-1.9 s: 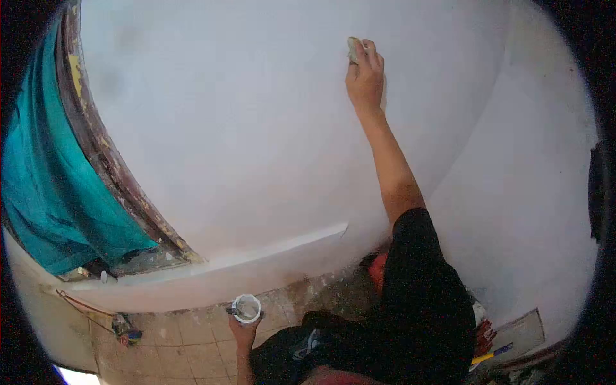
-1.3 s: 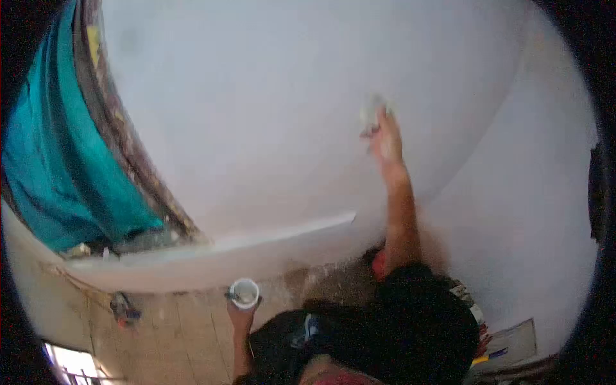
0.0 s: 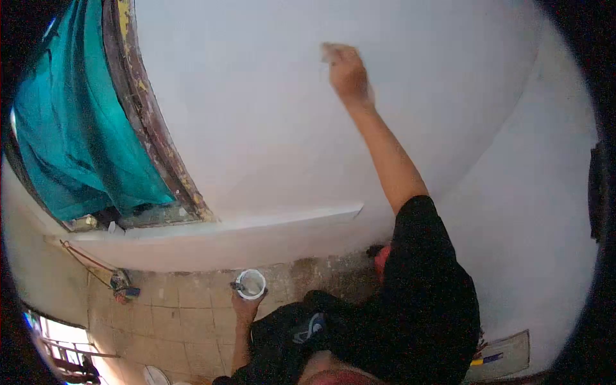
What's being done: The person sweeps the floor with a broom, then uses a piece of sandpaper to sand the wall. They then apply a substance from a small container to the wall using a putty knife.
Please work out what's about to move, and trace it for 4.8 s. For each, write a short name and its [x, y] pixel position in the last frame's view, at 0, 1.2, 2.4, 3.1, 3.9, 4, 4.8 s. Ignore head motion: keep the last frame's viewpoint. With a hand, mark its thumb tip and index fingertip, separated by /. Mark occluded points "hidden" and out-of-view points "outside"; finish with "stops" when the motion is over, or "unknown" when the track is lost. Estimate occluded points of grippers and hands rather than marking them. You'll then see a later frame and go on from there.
small white plastic cup: [250, 284] [255, 282] hidden [227, 282] [250, 278] [247, 277] [239, 255]
small putty knife: [237, 286] [242, 284] hidden [217, 283] [237, 280] [235, 278] [227, 255]
grey piece of sandpaper: [328, 52] [282, 84] hidden [278, 271] hidden hidden hidden
left hand: [265, 288]/[246, 277] [270, 287]/[251, 275] [258, 291]/[238, 283] [239, 284]/[218, 275] [261, 283]/[243, 271] [259, 281]/[242, 271] [251, 260]/[233, 247]
right hand: [341, 53]/[332, 40] [292, 73]/[281, 68] [73, 314]/[70, 304] [283, 284]/[265, 287] [335, 294]/[319, 300] [326, 289]/[311, 294] [555, 196]/[576, 155]

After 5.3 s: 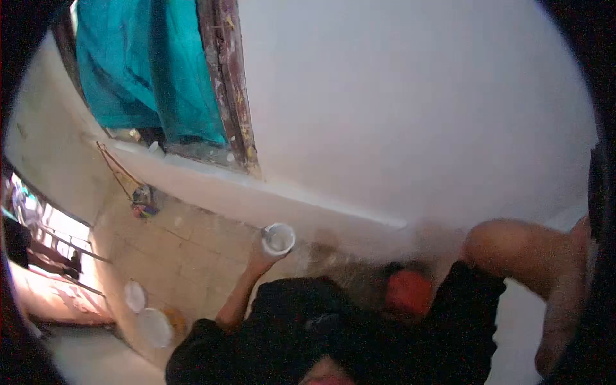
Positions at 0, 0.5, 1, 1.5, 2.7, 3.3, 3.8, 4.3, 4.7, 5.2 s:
small white plastic cup: [278, 239] [273, 245] [274, 248] [282, 246] [339, 243] [315, 238] [283, 231] [290, 232] [295, 236] [286, 235]
small putty knife: [266, 234] [262, 245] [262, 244] [270, 240] [326, 237] [300, 231] [268, 224] [278, 225] [285, 227] [276, 226]
grey piece of sandpaper: hidden hidden [575, 279] [574, 291] [444, 183] [504, 84] [482, 34] [448, 44] [410, 68] [404, 58]
left hand: [289, 250]/[273, 230] [288, 234]/[278, 218] [285, 260]/[270, 236] [295, 257]/[279, 233] [350, 254]/[331, 230] [328, 250]/[312, 226] [294, 242]/[281, 219] [299, 246]/[289, 221] [302, 249]/[294, 223] [293, 248]/[284, 223]

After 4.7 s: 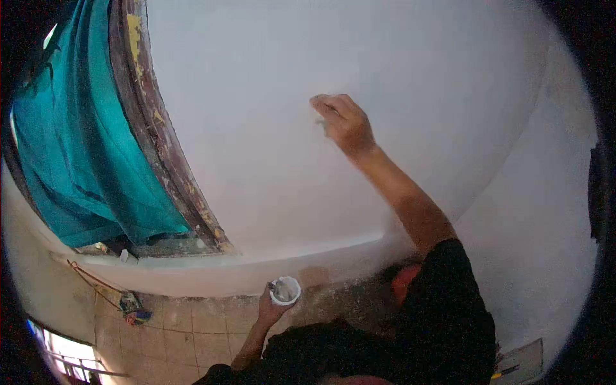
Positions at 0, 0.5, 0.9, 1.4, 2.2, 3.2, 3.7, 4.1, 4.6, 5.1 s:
small white plastic cup: [285, 291] [277, 293] [273, 294] [264, 293] [263, 294] [267, 295] [266, 302] [267, 300] [270, 300] [265, 304]
small putty knife: [273, 287] [265, 289] [261, 291] [252, 291] [251, 292] [255, 294] [254, 302] [255, 299] [259, 299] [253, 302]
grey piece of sandpaper: [321, 116] [313, 109] [293, 127] [300, 131] [307, 200] [328, 102] [303, 160] [328, 136] [295, 178] [306, 199]
left hand: [296, 298]/[279, 281] [288, 301]/[270, 284] [284, 302]/[266, 286] [276, 300]/[259, 285] [277, 302]/[258, 287] [280, 302]/[263, 288] [278, 309]/[258, 296] [280, 307]/[262, 292] [283, 309]/[266, 293] [277, 310]/[260, 296]
right hand: [335, 101]/[322, 92] [326, 101]/[309, 90] [309, 117]/[294, 108] [310, 129]/[294, 118] [309, 194]/[305, 191] [333, 114]/[321, 100] [325, 152]/[313, 140] [337, 143]/[330, 127] [312, 172]/[302, 161] [314, 202]/[302, 190]

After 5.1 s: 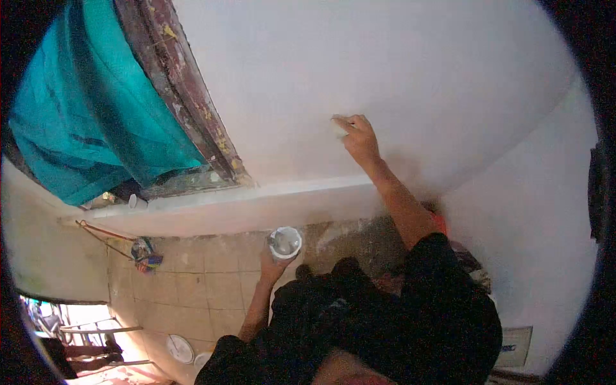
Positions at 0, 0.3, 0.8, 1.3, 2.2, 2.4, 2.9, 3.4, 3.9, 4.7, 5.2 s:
small white plastic cup: [285, 243] [291, 241] [287, 258] [292, 355] [324, 370] [313, 370] [311, 373] outside [250, 351] [260, 267] [347, 200]
small putty knife: [272, 241] [282, 236] [284, 245] [294, 346] [305, 363] [307, 366] [305, 370] [305, 383] [243, 343] [249, 260] [334, 193]
grey piece of sandpaper: [340, 126] [363, 173] [328, 302] hidden hidden hidden hidden hidden hidden hidden hidden
pale yellow sponge: hidden hidden hidden [358, 371] [358, 371] [360, 371] [359, 380] outside [336, 352] [481, 119] [495, 70]
left hand: [298, 250]/[280, 234] [300, 250]/[288, 231] [288, 268]/[295, 254] [284, 361]/[300, 352] [319, 375]/[334, 363] [310, 375]/[320, 361] [309, 381]/[317, 365] outside/[317, 383] [250, 363]/[254, 342] [274, 278]/[262, 259] [353, 221]/[344, 202]
right hand: [348, 130]/[336, 115] [357, 178]/[358, 175] [330, 297]/[333, 293] [286, 384]/[291, 380] [355, 368]/[356, 368] [358, 370]/[359, 371] outside/[366, 384] outside [339, 359]/[345, 352] [485, 115]/[490, 111] [495, 74]/[498, 67]

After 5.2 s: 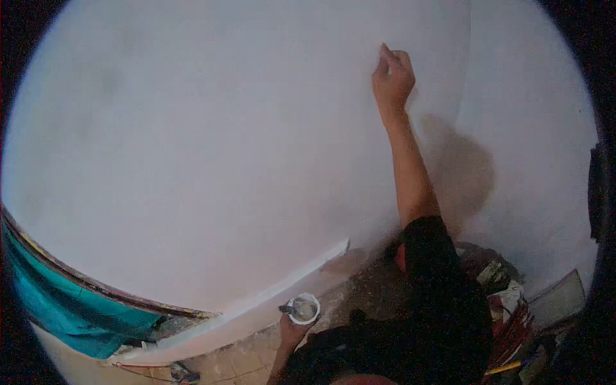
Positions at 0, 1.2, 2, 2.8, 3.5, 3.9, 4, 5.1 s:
small white plastic cup: [303, 308] [322, 290] [325, 295] [271, 348] [247, 369] [234, 372] stops
small putty knife: [287, 309] [306, 290] [307, 297] [257, 350] [235, 371] [224, 374] stops
pale yellow sponge: [381, 54] [364, 75] [357, 48] [232, 110] [120, 244] [81, 244] [77, 249] [97, 254]
left hand: [318, 325]/[302, 310] [337, 297]/[322, 283] [339, 300]/[318, 285] [286, 353]/[264, 340] [259, 372]/[237, 363] [248, 377]/[226, 366] [248, 377]/[226, 366] [251, 376]/[231, 368]
right hand: [383, 61]/[382, 47] [372, 74]/[369, 69] [361, 52]/[355, 44] [216, 121]/[210, 118] [125, 238]/[117, 238] [100, 262]/[88, 266] [93, 260]/[78, 264] [117, 259]/[93, 265]

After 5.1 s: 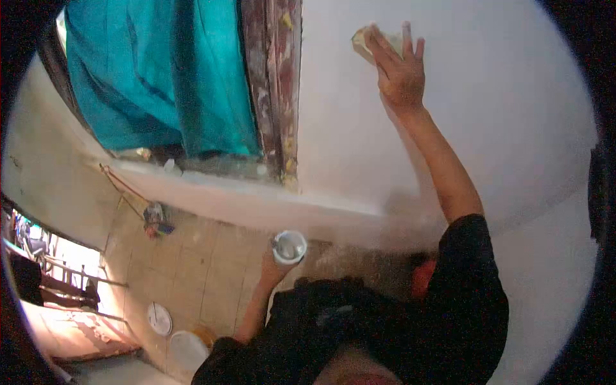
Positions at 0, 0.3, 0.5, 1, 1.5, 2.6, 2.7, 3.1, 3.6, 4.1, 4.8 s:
small white plastic cup: [289, 247] [289, 252] [287, 253] [287, 255] [307, 247] [301, 253] [302, 252] [296, 245] [274, 262] [304, 280] [317, 328]
small putty knife: [275, 243] [275, 249] [273, 251] [274, 253] [294, 244] [293, 241] [296, 240] [295, 234] [278, 253] [289, 287] [316, 354]
pale yellow sponge: [373, 44] [328, 151] [376, 55] [369, 158] [414, 141] [338, 325] [321, 340] [295, 346] hidden hidden hidden
left hand: [303, 258]/[285, 238] [302, 260]/[283, 240] [300, 261]/[283, 242] [301, 264]/[283, 245] [319, 258]/[304, 237] [301, 265]/[304, 247] [301, 266]/[307, 247] [291, 254]/[304, 242] [274, 266]/[286, 263] [297, 291]/[314, 291] [308, 343]/[331, 338]
right hand: [373, 66]/[355, 44] [343, 144]/[324, 131] [369, 75]/[363, 56] [374, 159]/[362, 146] [414, 144]/[417, 130] [343, 322]/[343, 321] [328, 336]/[327, 335] [297, 351]/[297, 347] [284, 299]/[297, 301] [296, 284]/[302, 291] [316, 371]/[319, 371]

